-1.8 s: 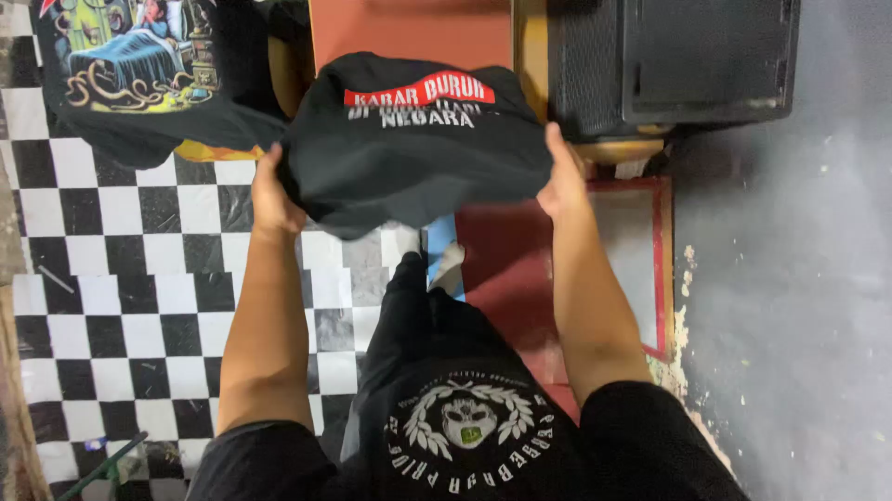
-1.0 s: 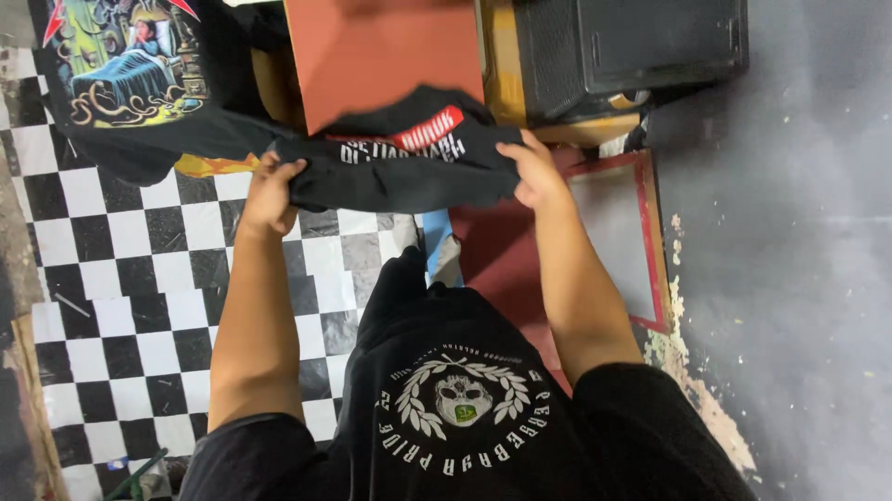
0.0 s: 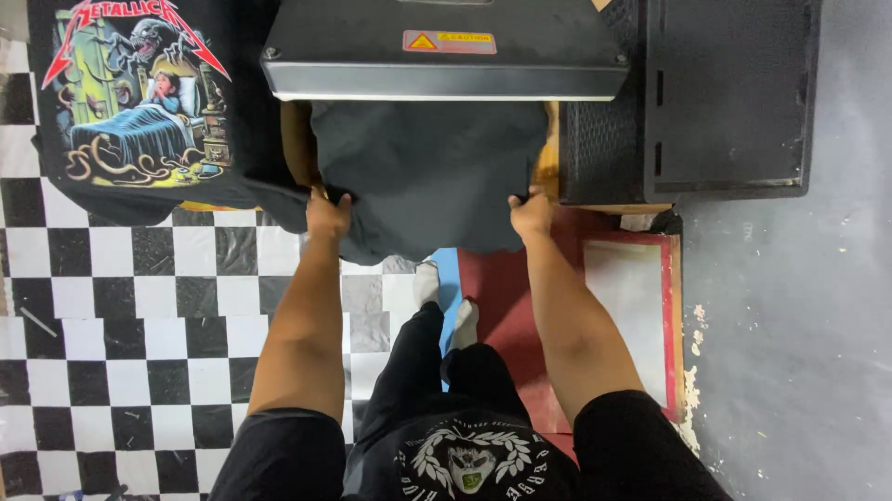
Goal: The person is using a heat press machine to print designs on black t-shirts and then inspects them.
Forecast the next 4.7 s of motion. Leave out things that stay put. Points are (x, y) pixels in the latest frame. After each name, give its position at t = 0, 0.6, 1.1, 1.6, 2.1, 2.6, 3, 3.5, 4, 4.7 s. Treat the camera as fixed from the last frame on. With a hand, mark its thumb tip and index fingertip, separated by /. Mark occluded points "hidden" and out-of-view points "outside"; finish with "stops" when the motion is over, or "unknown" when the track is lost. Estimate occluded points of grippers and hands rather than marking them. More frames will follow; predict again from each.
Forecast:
black t-shirt with white and red lettering: (426, 167) (446, 166) (440, 173) (439, 167) (442, 170) (443, 170) (446, 177) (444, 191) (447, 188) (456, 177)
left hand: (351, 194)/(311, 176) (324, 193)/(313, 197) (338, 210)/(313, 204) (341, 240)/(323, 241) (343, 267)/(323, 264) (359, 238)/(347, 242) (362, 261)/(343, 264) (365, 281)/(347, 281) (368, 248)/(359, 248) (390, 265)/(385, 224)
right hand: (513, 197)/(534, 188) (528, 192)/(535, 193) (519, 209)/(525, 209) (517, 248)/(530, 245) (523, 283)/(532, 267) (514, 248)/(523, 251) (515, 265)/(528, 258) (517, 279)/(527, 272) (523, 252)/(531, 250) (508, 256)/(516, 224)

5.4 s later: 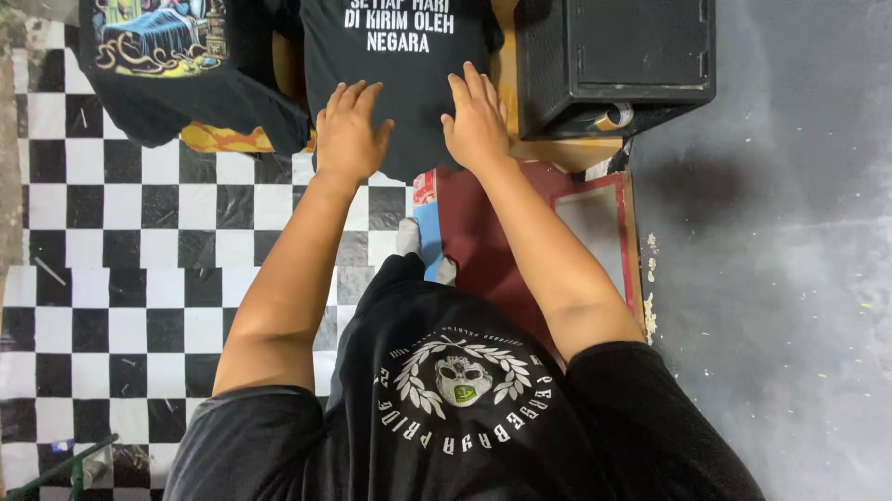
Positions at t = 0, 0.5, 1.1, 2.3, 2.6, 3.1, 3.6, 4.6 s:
heat press lid with lever handle: (407, 47) (407, 47) (407, 47) (437, 35) (428, 42) (421, 78) (420, 117) (420, 116)
left hand: (387, 125)/(375, 83) (408, 89)/(390, 30) outside outside outside (409, 148)/(419, 113) (404, 184)/(408, 184) (402, 185)/(410, 184)
right hand: (448, 119)/(455, 75) (483, 77)/(492, 30) outside outside outside (444, 143)/(433, 107) (427, 180)/(427, 180) (428, 182)/(425, 185)

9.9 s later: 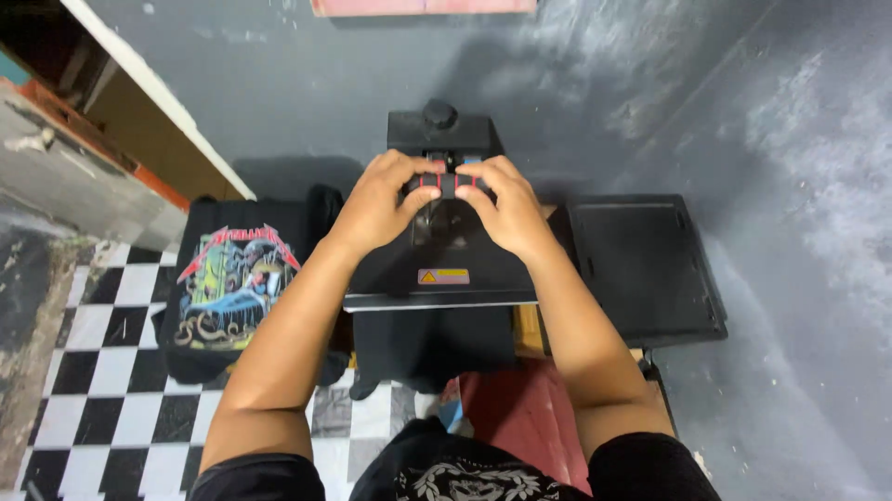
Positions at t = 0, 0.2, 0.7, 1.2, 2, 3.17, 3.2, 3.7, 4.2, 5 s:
black t-shirt with white and red lettering: (432, 345) (432, 345) (432, 345) (432, 345) (432, 345) (414, 275) (415, 277) (410, 276) (420, 287) (415, 271)
heat press lid with lever handle: (440, 248) (438, 247) (442, 250) (437, 209) stops
left hand: (438, 202)/(435, 178) (433, 173)/(417, 152) (443, 164)/(425, 136) (419, 216)/(394, 162) (417, 331)/(409, 307) (363, 339)/(350, 347) (363, 343)/(351, 351) (417, 345)/(412, 317) (374, 370)/(353, 356) (378, 344)/(350, 318)
right hand: (458, 195)/(460, 176) (462, 168)/(470, 151) (475, 153)/(491, 130) (485, 197)/(504, 155) (466, 319)/(482, 288) (482, 338)/(494, 335) (481, 341)/(493, 339) (421, 344)/(426, 316) (484, 363)/(494, 355) (467, 335)/(483, 310)

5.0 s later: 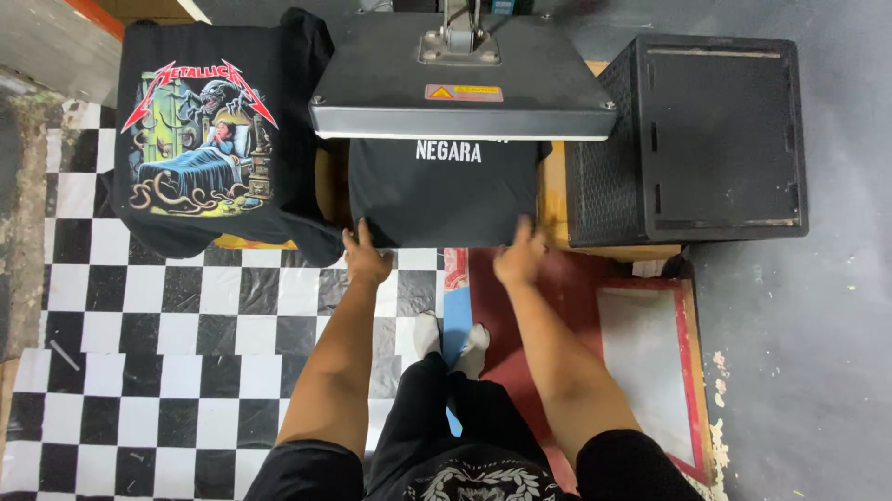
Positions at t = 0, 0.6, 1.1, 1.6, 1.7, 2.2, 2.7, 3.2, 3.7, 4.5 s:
black t-shirt with white and red lettering: (446, 184) (516, 250) stops
heat press lid with lever handle: (463, 72) (463, 72) (463, 72) (463, 72) (463, 72) (463, 72) (507, 105) (507, 94) (501, 98) (479, 146)
left hand: (392, 255)/(354, 222) (416, 294)/(404, 255) (488, 292)/(482, 249) (546, 266)/(540, 223) (558, 239)/(556, 194) outside outside outside outside (473, 254)/(490, 215)
right hand: (505, 247)/(527, 215) (510, 273)/(525, 237) (513, 277)/(524, 236) (586, 244)/(597, 217) (608, 220)/(624, 193) outside outside outside outside (509, 257)/(505, 219)

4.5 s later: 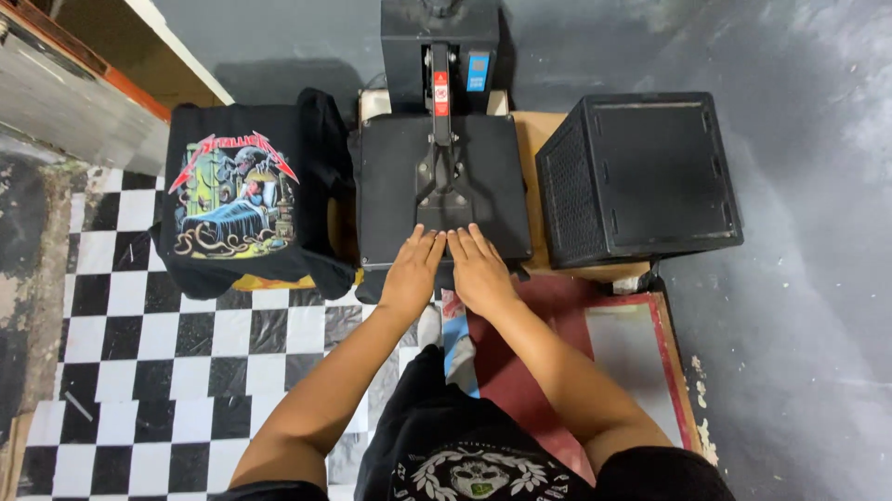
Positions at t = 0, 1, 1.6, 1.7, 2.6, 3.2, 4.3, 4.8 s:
heat press lid with lever handle: (443, 188) (441, 206) stops
left hand: (431, 262)/(440, 231) (433, 279)/(436, 277) (433, 279)/(437, 279) (433, 280)/(438, 280) (434, 276)/(437, 277) (434, 275)/(438, 276) (434, 276)/(431, 265) (439, 209)/(434, 182)
right hand: (458, 262)/(452, 233) (456, 277)/(453, 278) (453, 278)/(453, 282) (453, 278)/(455, 282) (456, 279)/(454, 281) (453, 274)/(451, 275) (448, 274)/(445, 261) (461, 201)/(460, 175)

